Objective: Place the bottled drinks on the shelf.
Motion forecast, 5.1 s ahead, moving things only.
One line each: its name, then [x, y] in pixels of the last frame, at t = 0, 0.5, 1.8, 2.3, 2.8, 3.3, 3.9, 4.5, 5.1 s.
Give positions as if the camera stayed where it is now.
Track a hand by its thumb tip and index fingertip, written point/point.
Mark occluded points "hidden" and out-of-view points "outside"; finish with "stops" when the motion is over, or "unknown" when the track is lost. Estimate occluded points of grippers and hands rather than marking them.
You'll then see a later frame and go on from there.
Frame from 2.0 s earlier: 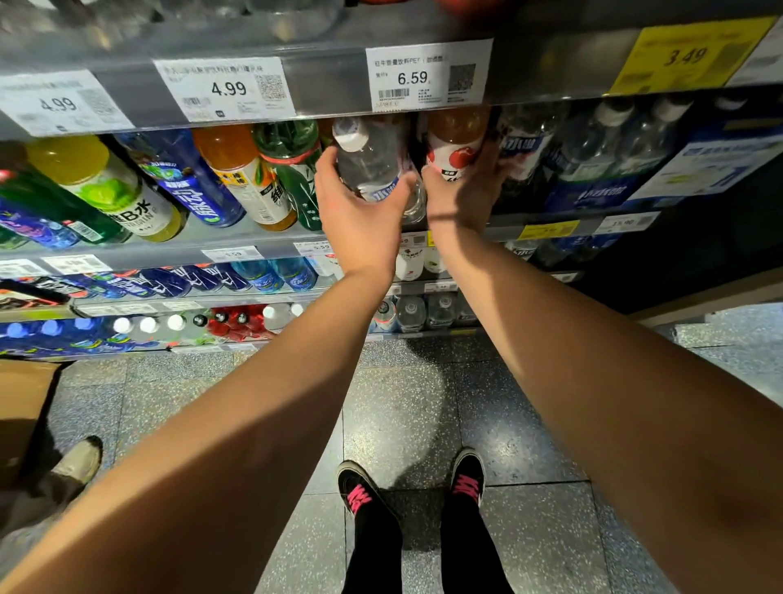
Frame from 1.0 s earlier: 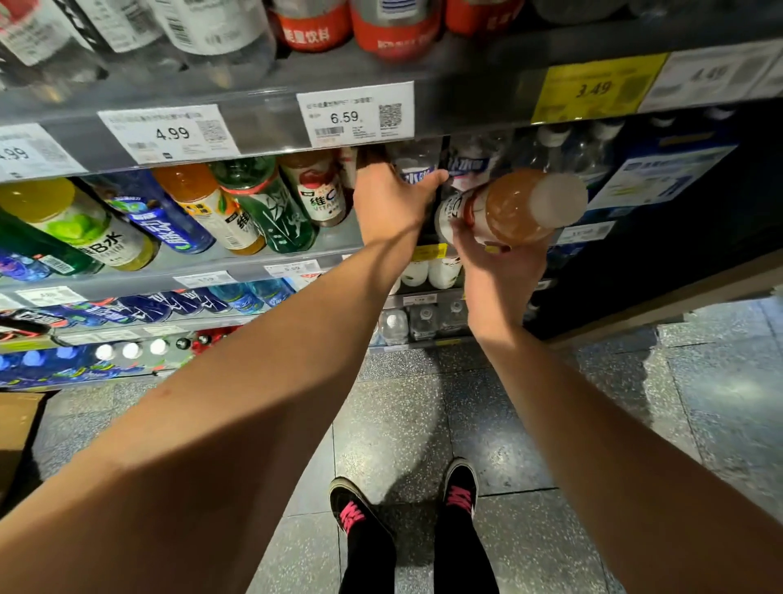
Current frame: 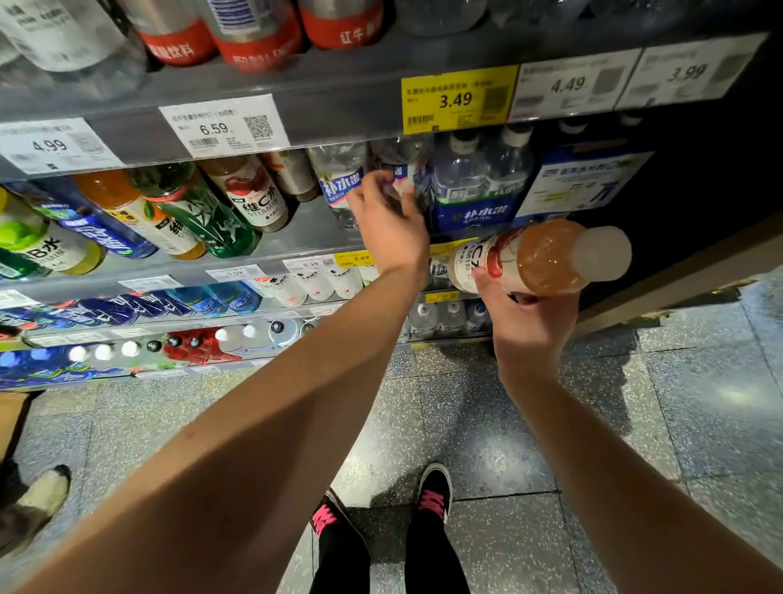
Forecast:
peach drink bottle with white and red label: [533, 261] [525, 269] [488, 279] [388, 252] [299, 197] [287, 196] stops
clear bottle with blue and pink label: [341, 181] [341, 181] [353, 186] [365, 193] stops
clear bottle with blue and pink label: [404, 171] [401, 173] [411, 186] [411, 186] [411, 186] [411, 186] [411, 186] [411, 186] hidden
green bottle with red ring and white cap: [198, 209] [198, 209] [198, 209] [198, 209] [198, 209] [198, 209] [195, 200] [201, 224] [26, 303]
left hand: [405, 189]/[393, 182] [419, 189]/[379, 179] [385, 212]/[348, 191] [263, 239]/[232, 223] [221, 221]/[178, 213] [197, 245]/[172, 229] [147, 243]/[113, 225] [98, 242]/[64, 232] outside
right hand: [480, 274]/[528, 258] [474, 288]/[519, 270] [441, 298]/[479, 278] [339, 280]/[378, 257] [254, 227]/[310, 181] [257, 216]/[312, 194] [159, 215]/[232, 187] [150, 237]/[230, 222] outside/[45, 310]

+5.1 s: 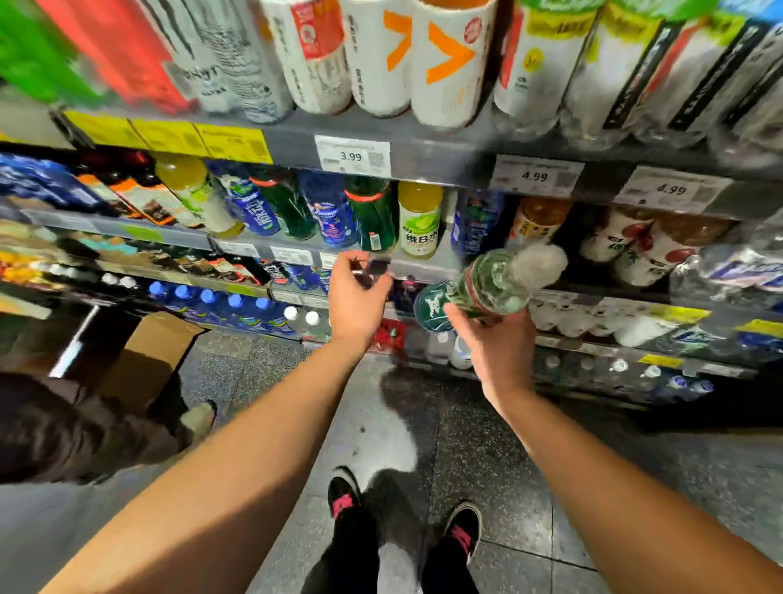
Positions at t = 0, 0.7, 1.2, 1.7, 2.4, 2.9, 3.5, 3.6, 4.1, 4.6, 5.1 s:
green bottle with red ring and white cap: [483, 288] [288, 265] [300, 269] [234, 233] [203, 181] [206, 199] stops
yellow drink bottle with lime label: [198, 196] [217, 193] [225, 190] [177, 222] [147, 261] [160, 241] [304, 251] [348, 259] [531, 284] [545, 265] [472, 259]
left hand: [389, 275]/[369, 262] [209, 221]/[187, 207] [219, 200]/[197, 193] [175, 220]/[150, 212] [144, 266]/[127, 261] [155, 250]/[142, 240] [288, 285]/[284, 249] [326, 294]/[320, 255] [558, 325]/[534, 298] [595, 281]/[543, 259] [512, 272]/[468, 255]
right hand: [445, 304]/[475, 294] [254, 278]/[283, 263] [261, 281]/[296, 268] [199, 245]/[223, 213] [181, 201]/[217, 180] [200, 222]/[208, 224] [265, 289]/[289, 252] [303, 295]/[327, 266] [536, 324]/[553, 299] [634, 275]/[644, 271] [507, 242]/[537, 228]

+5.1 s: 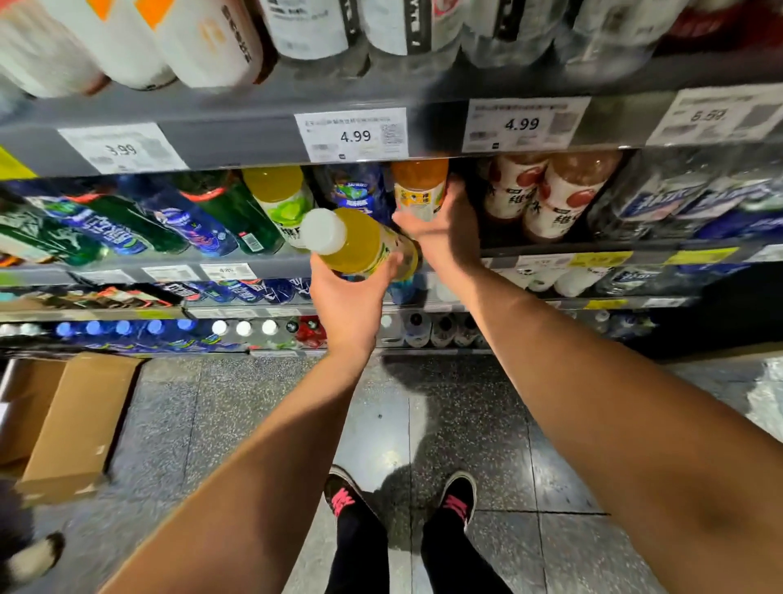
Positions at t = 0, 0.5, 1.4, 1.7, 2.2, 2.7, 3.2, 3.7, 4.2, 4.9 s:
yellow drink bottle with lime label: [360, 244] [400, 207] [420, 189] [421, 199] [435, 197] stops
orange drink bottle with white label: [420, 191] [473, 187] [479, 201] stops
blue bottle with blue cap: [355, 190] [355, 190] [355, 190] [355, 190] [361, 202] [370, 193] [429, 251] [472, 258] [398, 264] [410, 273]
yellow drink bottle with lime label: [284, 203] [284, 203] [284, 203] [284, 203] [289, 208] [296, 203] [304, 195] [379, 195] [384, 206] [384, 206]
green bottle with red ring and white cap: [232, 212] [232, 212] [232, 212] [232, 212] [232, 212] [232, 212] [232, 212] [232, 212] [230, 205] [317, 199]
left hand: [397, 254]/[348, 242] [434, 231]/[390, 205] [460, 207]/[406, 193] [446, 231]/[405, 202] [319, 221]/[264, 210] [315, 228]/[284, 201] [329, 211]/[296, 204] [404, 230]/[371, 203] [262, 216]/[205, 215] [345, 225]/[306, 201]
right hand: [393, 217]/[426, 194] [446, 199]/[498, 172] [552, 170]/[626, 168] [526, 207]/[572, 203] [348, 216]/[393, 188] [324, 203]/[394, 177] [367, 254]/[431, 233] [412, 273]/[477, 244] [347, 286]/[378, 241] [344, 289]/[404, 264]

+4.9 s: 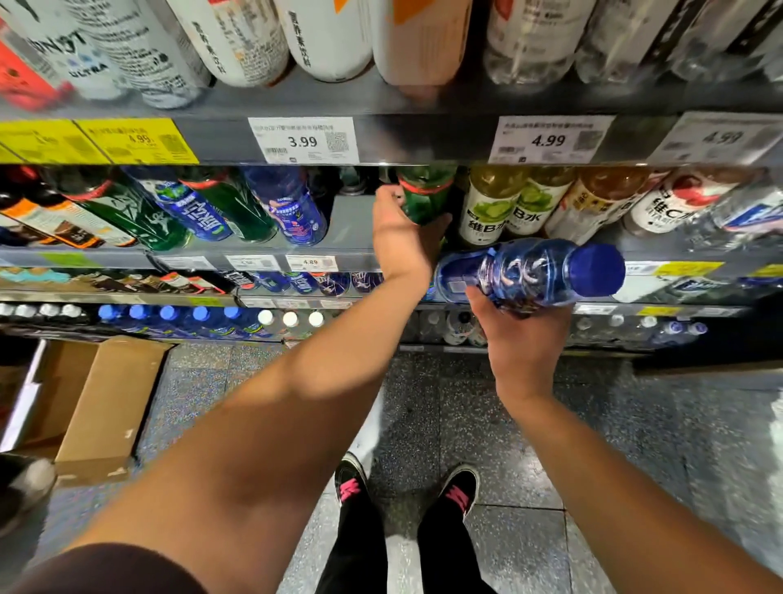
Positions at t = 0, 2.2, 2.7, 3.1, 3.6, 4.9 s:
blue bottle with blue cap: [529, 274] [438, 297] [484, 287] [442, 279] [252, 242] [224, 204]
green bottle with red ring and white cap: [425, 196] [439, 206] stops
green bottle with red ring and white cap: [230, 205] [328, 252] [363, 203] [385, 204] stops
left hand: [452, 223]/[415, 197] [339, 272]/[320, 263] [394, 215]/[356, 200] [381, 227]/[350, 196] [190, 234]/[165, 224] [149, 193]/[99, 195]
right hand: [471, 288]/[527, 266] [382, 311]/[430, 293] [429, 302]/[471, 281] [389, 300]/[443, 269] [211, 264]/[266, 237] [258, 213]/[318, 185]

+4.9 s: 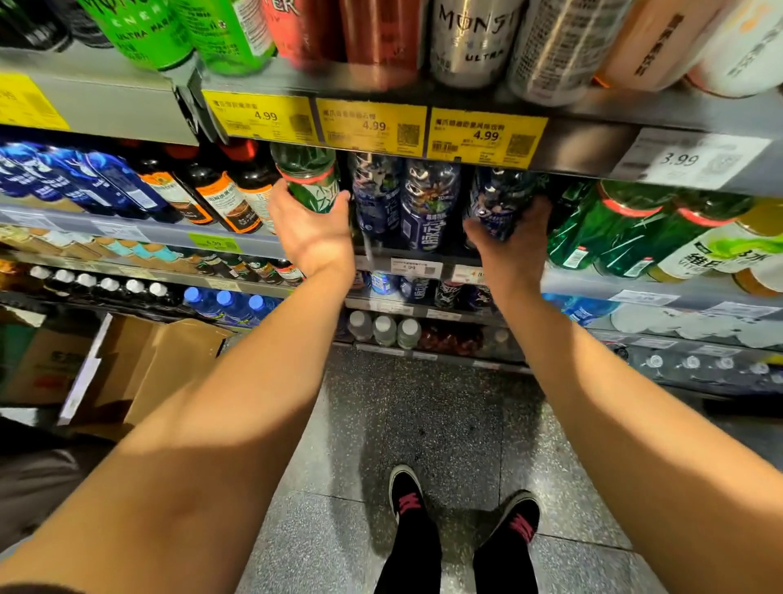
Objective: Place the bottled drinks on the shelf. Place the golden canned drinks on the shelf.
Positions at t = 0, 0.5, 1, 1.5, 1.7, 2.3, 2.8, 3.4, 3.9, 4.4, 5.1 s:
green bottle with red ring and white cap: [311, 184] [307, 194] [315, 186] [291, 220] [282, 238] [497, 244] [533, 216] [549, 229] [549, 229] [549, 229] hidden
left hand: [345, 186]/[288, 181] [316, 210]/[294, 210] [344, 185]/[286, 170] [335, 219]/[278, 219] [341, 236]/[288, 237] [542, 266]/[498, 252] [563, 236]/[505, 216] [561, 277]/[524, 249] outside/[782, 155] unknown
right hand: [462, 220]/[521, 197] [458, 220]/[495, 201] [457, 218]/[498, 196] [463, 223]/[500, 200] [462, 224]/[499, 201] [565, 265]/[571, 249] [597, 256]/[613, 241] [635, 260]/[636, 245] outside unknown

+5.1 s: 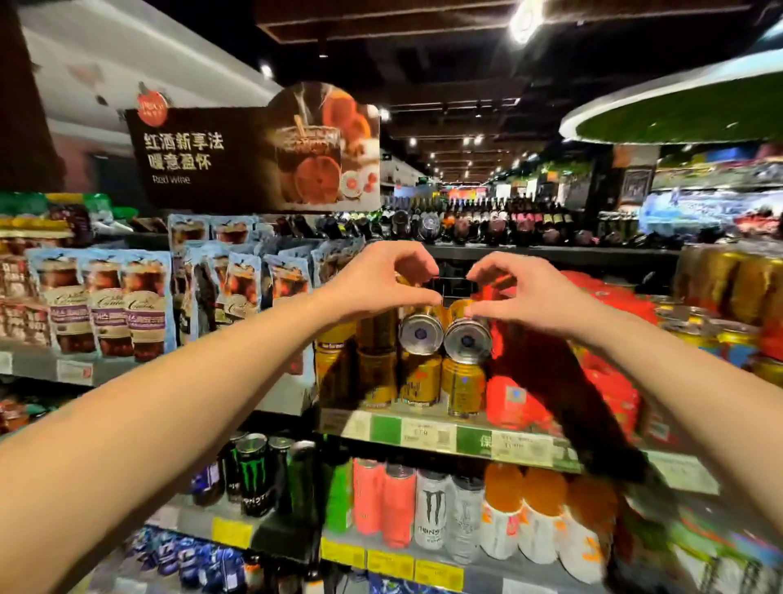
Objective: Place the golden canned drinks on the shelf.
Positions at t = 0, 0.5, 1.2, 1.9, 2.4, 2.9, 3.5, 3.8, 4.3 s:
gold Red Bull can: [421, 329] [421, 329] [421, 328] [423, 306] [421, 313] [422, 321] stops
left hand: [440, 299]/[434, 276] [437, 300]/[439, 278] [439, 314]/[426, 320] [425, 310]/[435, 297] [424, 325]/[440, 288] [419, 333]/[441, 294] [423, 333]/[448, 277] [435, 318]/[447, 261] [365, 419]/[352, 379]
right hand: [464, 313]/[467, 282] [462, 316]/[458, 283] [456, 324]/[467, 300] [466, 334]/[460, 305] [463, 336]/[447, 290] [469, 340]/[445, 290] [469, 344]/[453, 279] [454, 333]/[449, 262] [410, 428]/[427, 384]

